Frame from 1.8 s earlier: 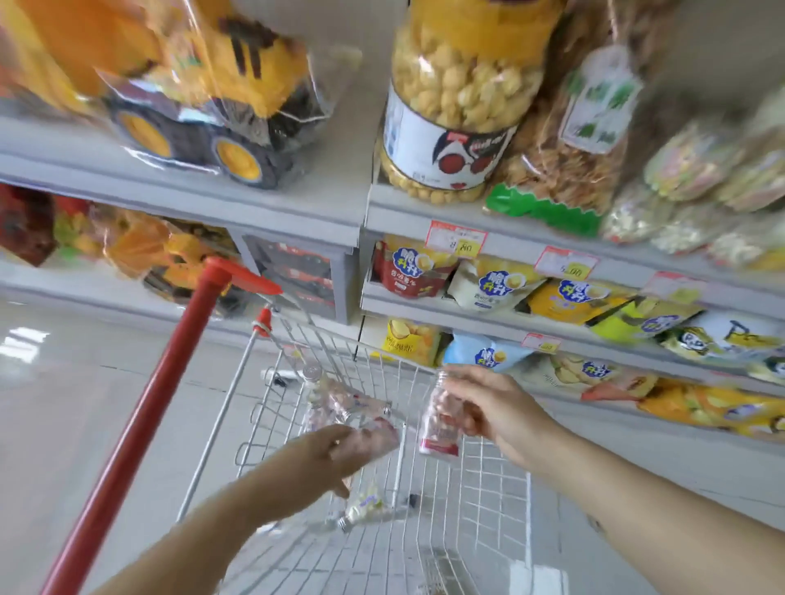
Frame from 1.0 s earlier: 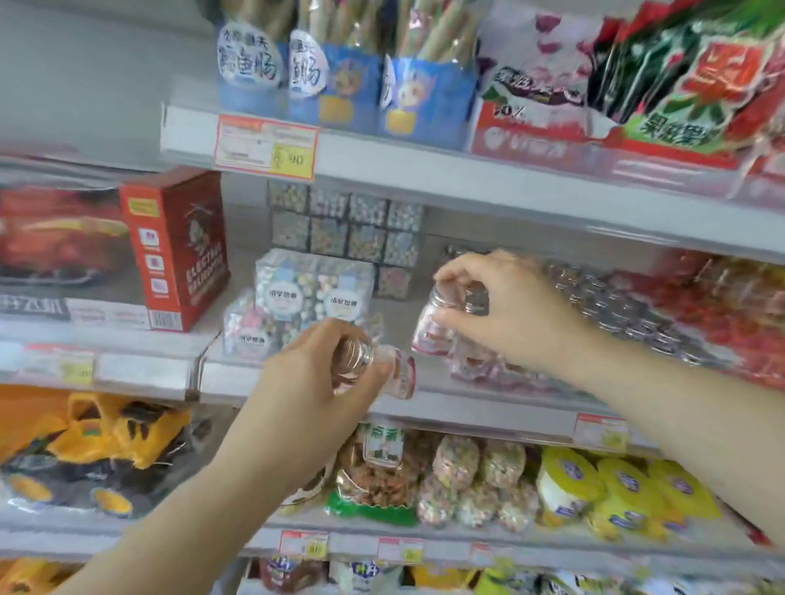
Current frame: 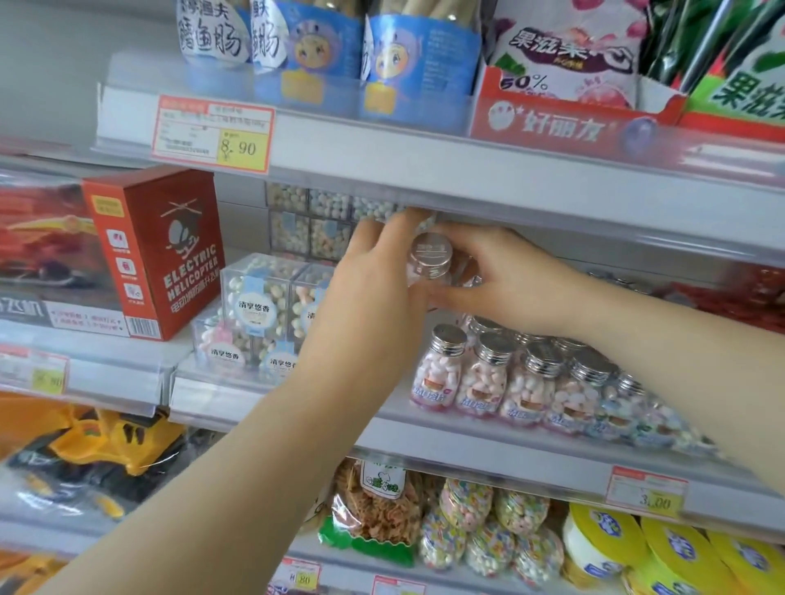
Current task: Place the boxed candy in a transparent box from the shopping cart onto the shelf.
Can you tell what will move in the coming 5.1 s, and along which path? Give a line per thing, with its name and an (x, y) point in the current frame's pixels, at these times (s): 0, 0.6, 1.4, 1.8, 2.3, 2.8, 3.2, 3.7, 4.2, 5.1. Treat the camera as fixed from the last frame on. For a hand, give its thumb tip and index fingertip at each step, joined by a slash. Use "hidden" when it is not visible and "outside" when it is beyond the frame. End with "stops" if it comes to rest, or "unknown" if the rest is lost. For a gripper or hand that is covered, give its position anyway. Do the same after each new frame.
pink candy bottle with silver cap: (430, 263) (446, 321) stops
pink candy bottle with silver cap: hidden hidden hidden hidden outside outside outside outside outside (447, 301)
pink candy bottle with silver cap: hidden hidden hidden hidden outside outside outside outside outside (357, 396)
left hand: (417, 281)/(428, 206) (439, 371)/(431, 304) (443, 372)/(426, 298) outside/(234, 589) outside outside outside outside outside (373, 408)/(368, 370)
right hand: (414, 299)/(404, 265) (434, 321)/(440, 307) (451, 303)/(437, 282) outside outside outside outside outside outside (439, 300)/(441, 284)

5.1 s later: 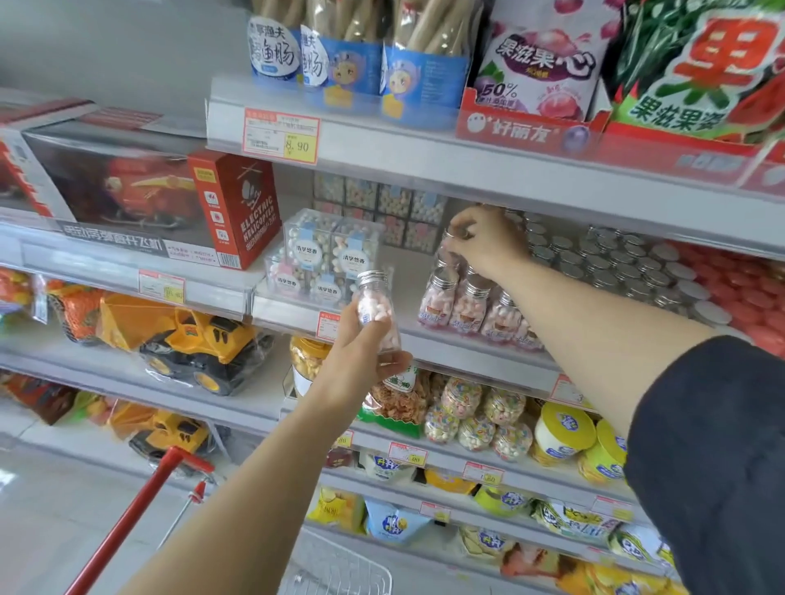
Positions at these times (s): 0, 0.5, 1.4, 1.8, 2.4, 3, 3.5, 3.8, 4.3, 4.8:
pink candy bottle with silver cap: (375, 313) (383, 305) (448, 206) (458, 232) stops
pink candy bottle with silver cap: (289, 572) (289, 572) (289, 572) (289, 572) (289, 572) (289, 572) (289, 572) (291, 576) outside (294, 572)
pink candy bottle with silver cap: hidden hidden hidden hidden hidden hidden hidden (239, 580) (247, 567) (254, 545)
left hand: (385, 320)/(383, 295) (398, 316)/(389, 287) (417, 301)/(428, 276) (423, 306)/(431, 282) (422, 317)/(428, 283) (185, 576)/(210, 548) outside/(251, 580) outside/(254, 572) (260, 590)/(256, 565) outside/(280, 546)
right hand: (445, 246)/(448, 232) (437, 234)/(434, 236) (456, 201)/(461, 208) (458, 236)/(446, 220) (471, 227)/(458, 214) (303, 566)/(295, 559) outside/(290, 589) outside outside (299, 556)/(312, 558)

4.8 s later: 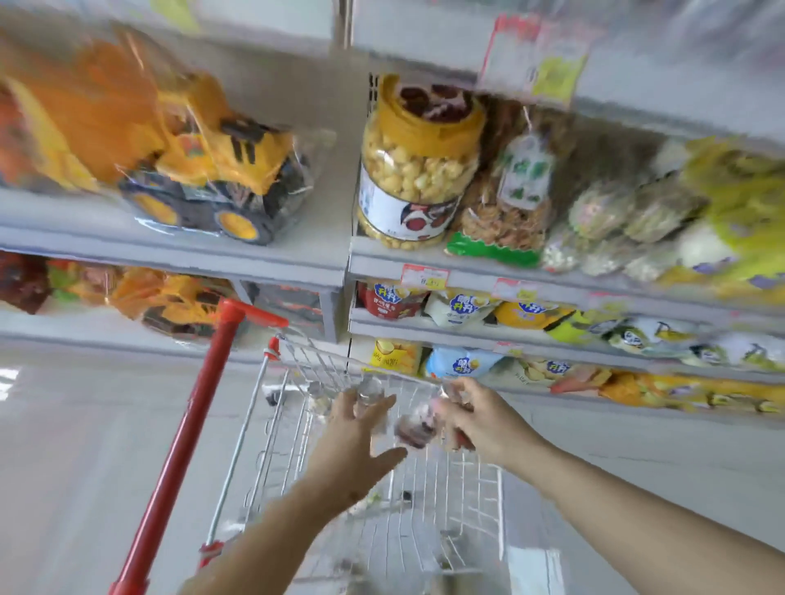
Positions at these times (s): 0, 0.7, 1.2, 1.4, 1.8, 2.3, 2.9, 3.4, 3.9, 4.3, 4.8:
pink candy bottle with silver cap: (423, 421) outside outside outside outside outside hidden hidden outside stops
pink candy bottle with silver cap: (369, 400) outside outside outside outside outside outside outside outside outside outside
left hand: (406, 455)/(394, 397) outside outside outside outside outside outside outside outside outside outside
right hand: (430, 406)/(441, 405) outside outside outside outside outside outside outside outside outside outside

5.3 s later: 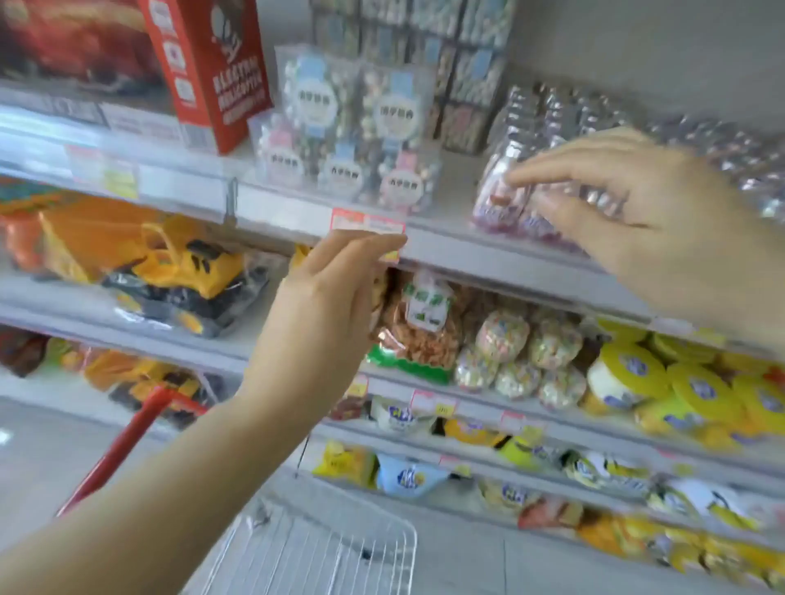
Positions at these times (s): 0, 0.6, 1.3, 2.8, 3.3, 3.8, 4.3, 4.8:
yellow candy bottle with silver cap: hidden (201, 528) (239, 515) outside outside outside outside outside
left hand: (363, 271)/(398, 242) (159, 579)/(192, 556) (242, 526)/(235, 484) (597, 592)/(569, 505) outside outside outside outside
right hand: (532, 200)/(496, 190) outside outside outside outside outside outside outside

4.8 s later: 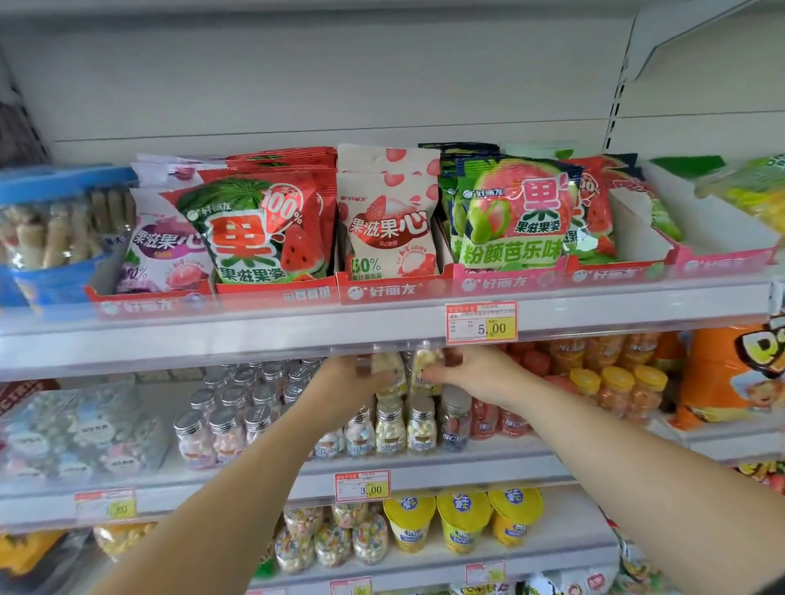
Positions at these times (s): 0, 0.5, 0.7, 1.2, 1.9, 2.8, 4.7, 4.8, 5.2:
left hand: (395, 376)/(381, 366) (396, 374)/(385, 362) (393, 383)/(381, 370) (397, 395)/(382, 354) (396, 396)/(381, 359) (359, 405)/(356, 367) outside outside outside
right hand: (419, 374)/(424, 348) (413, 371)/(425, 350) (414, 375)/(422, 342) (417, 392)/(420, 339) (414, 402)/(422, 369) (456, 408)/(461, 383) unknown

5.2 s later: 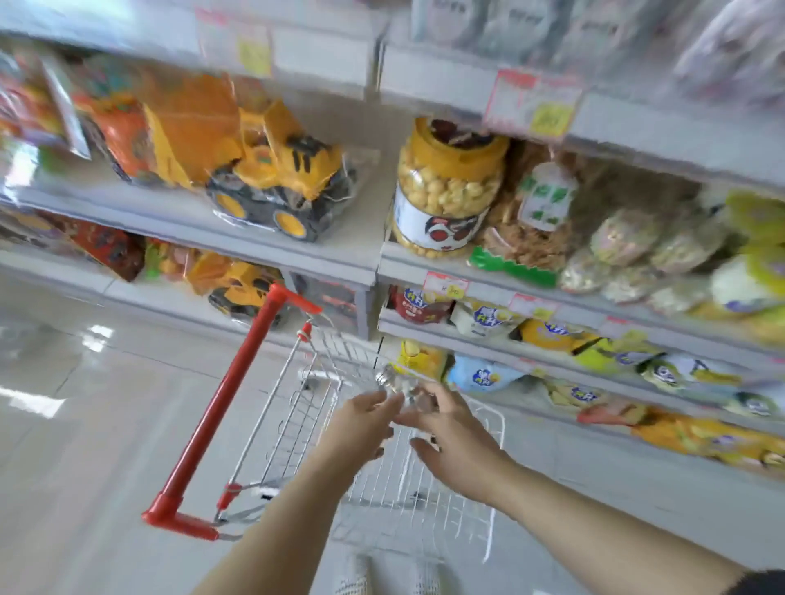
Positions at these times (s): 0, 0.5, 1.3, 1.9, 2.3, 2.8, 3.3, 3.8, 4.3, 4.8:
pastel candy bottle with silver cap: (405, 389) (769, 290) outside outside outside outside outside outside outside outside
left hand: (402, 397)/(400, 403) (758, 318)/(734, 329) outside outside outside outside outside outside outside outside
right hand: (412, 442)/(386, 417) outside outside outside outside outside outside outside outside outside

